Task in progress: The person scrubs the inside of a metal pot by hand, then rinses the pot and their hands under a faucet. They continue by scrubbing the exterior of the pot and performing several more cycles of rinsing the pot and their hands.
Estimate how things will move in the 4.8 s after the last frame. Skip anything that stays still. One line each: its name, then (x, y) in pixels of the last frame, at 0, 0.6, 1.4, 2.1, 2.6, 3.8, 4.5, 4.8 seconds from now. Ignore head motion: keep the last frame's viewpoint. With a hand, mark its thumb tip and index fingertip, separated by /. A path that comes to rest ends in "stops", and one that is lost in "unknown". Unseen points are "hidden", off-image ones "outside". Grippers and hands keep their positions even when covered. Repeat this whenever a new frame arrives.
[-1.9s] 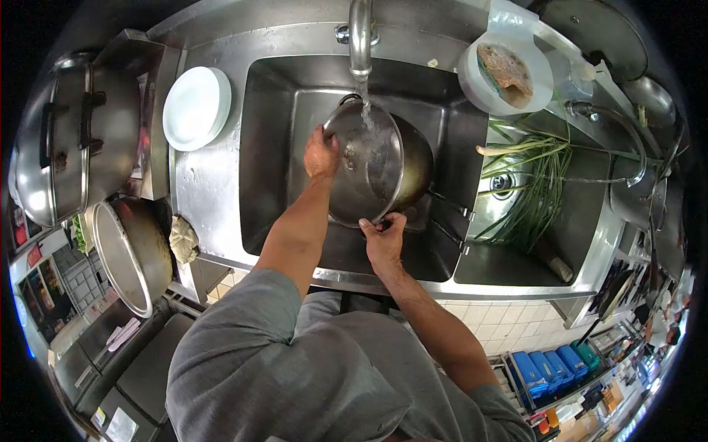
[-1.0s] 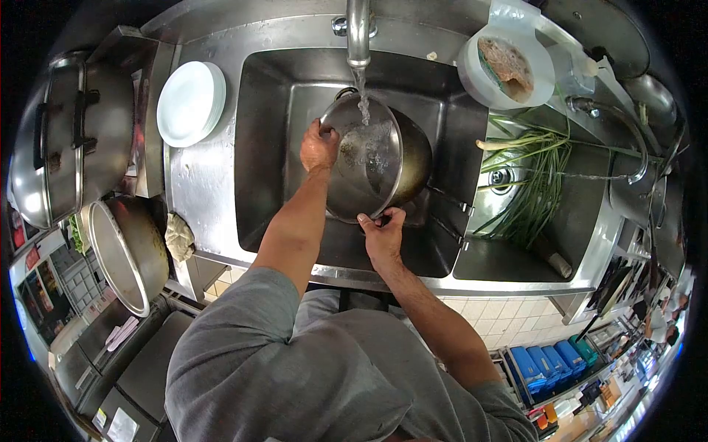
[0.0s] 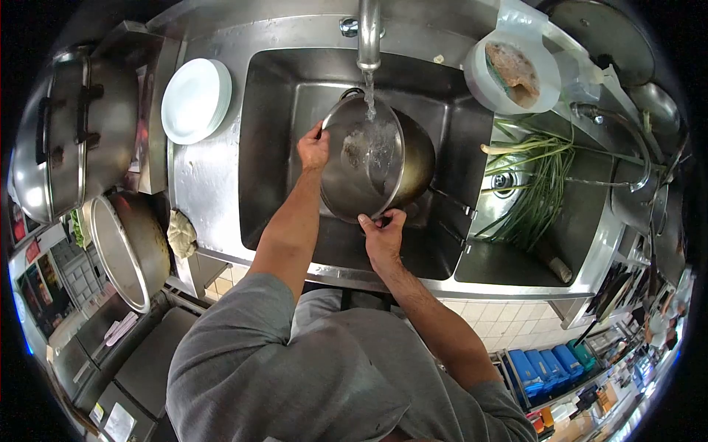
large steel pot with black handles: (374, 158) (379, 155) (399, 182) (374, 139) (342, 138) (370, 137) stops
left hand: (326, 128)/(322, 119) (336, 119)/(328, 116) (432, 94)/(442, 67) (363, 173)/(363, 167) (328, 83)/(376, 85) (337, 79)/(376, 77) (350, 75)/(386, 79) (347, 69)/(373, 74)
right hand: (360, 215)/(383, 211) (372, 212)/(390, 210) (426, 254)/(459, 227) (371, 96)/(372, 109) (342, 77)/(354, 75) (348, 84)/(359, 80) (359, 80)/(375, 83) (361, 78)/(379, 82)

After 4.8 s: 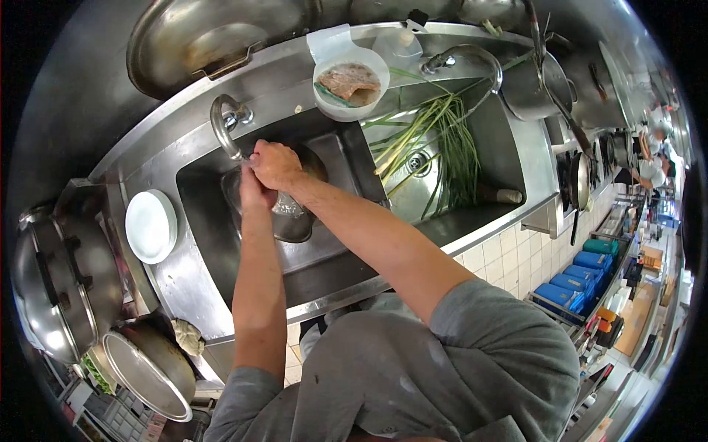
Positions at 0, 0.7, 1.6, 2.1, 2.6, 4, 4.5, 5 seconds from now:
large steel pot with black handles: (282, 191) (280, 192) (306, 210) (325, 190) (264, 220) (274, 220) (281, 213) (267, 215)
left hand: (241, 154)/(261, 147) (251, 157)/(286, 153) (262, 207)/(259, 209) (254, 157)/(258, 153) (210, 240)/(198, 242) (239, 261)/(235, 272) (281, 261)/(275, 263) (258, 275)/(256, 267)
right hand: (249, 157)/(263, 152) (274, 154)/(275, 151) (290, 200)/(288, 195) (431, 170)/(427, 163) (319, 163)/(311, 170) (285, 140)/(280, 162) (244, 162)/(260, 155) (224, 169)/(235, 163)

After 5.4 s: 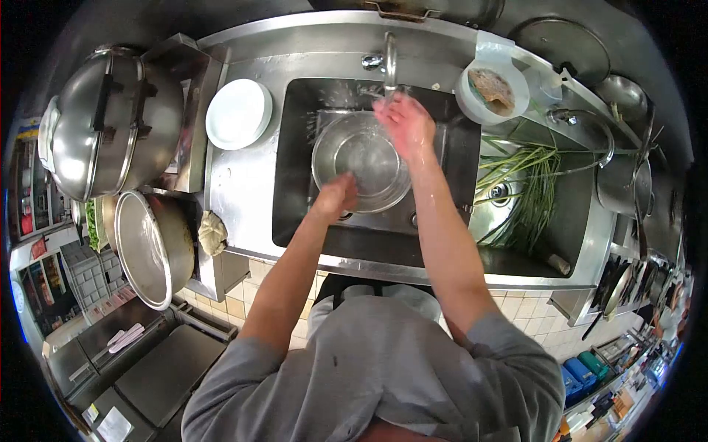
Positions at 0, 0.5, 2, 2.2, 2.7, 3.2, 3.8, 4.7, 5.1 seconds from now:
left hand: (350, 172)/(353, 173) (387, 128)/(377, 115) (371, 105)/(370, 109) (396, 107)/(397, 118) (411, 140)/(407, 127) (408, 132)/(408, 129) (401, 124)/(401, 125) (335, 129)/(327, 122) (325, 167)/(315, 157)
right hand: (393, 102)/(391, 100) (406, 174)/(419, 142) (407, 173)/(422, 142) (405, 175)/(422, 142) (405, 172)/(423, 142) (406, 173)/(423, 142) (405, 173)/(422, 142) (409, 162)/(417, 136) (331, 114)/(332, 121)

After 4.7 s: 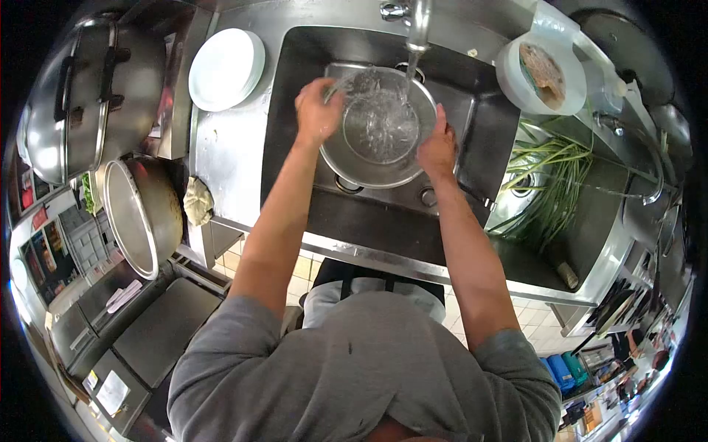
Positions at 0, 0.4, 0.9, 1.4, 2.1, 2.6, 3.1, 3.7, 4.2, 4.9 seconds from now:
large steel pot with black handles: (377, 128) (377, 131) (378, 128) (385, 129) (388, 126) (389, 126) (391, 126) (392, 127) (388, 141) (389, 120)
left hand: (340, 89)/(332, 79) (327, 131)/(316, 118) (327, 130)/(317, 117) (331, 130)/(323, 118) (334, 122)/(325, 107) (337, 118)/(321, 92) (411, 100)/(416, 71) (429, 95)/(423, 53) (401, 92)/(405, 76) (345, 104)/(327, 94)
right hand: (428, 136)/(441, 107) (335, 71)/(337, 80) (379, 112)/(384, 117) (387, 84)/(397, 87) (398, 139)/(398, 136) (388, 85)/(381, 85) (444, 125)/(456, 113) (449, 120)/(449, 117) (426, 96)/(431, 89) (398, 43)/(388, 52)

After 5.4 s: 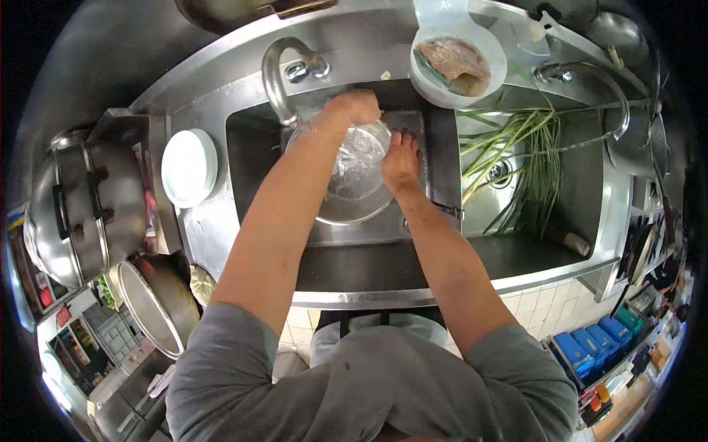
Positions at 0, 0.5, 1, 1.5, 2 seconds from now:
left hand: (376, 116)/(365, 118) (323, 151)/(321, 143) (324, 181)/(326, 177) (339, 148)/(339, 152) (379, 168)/(380, 159)

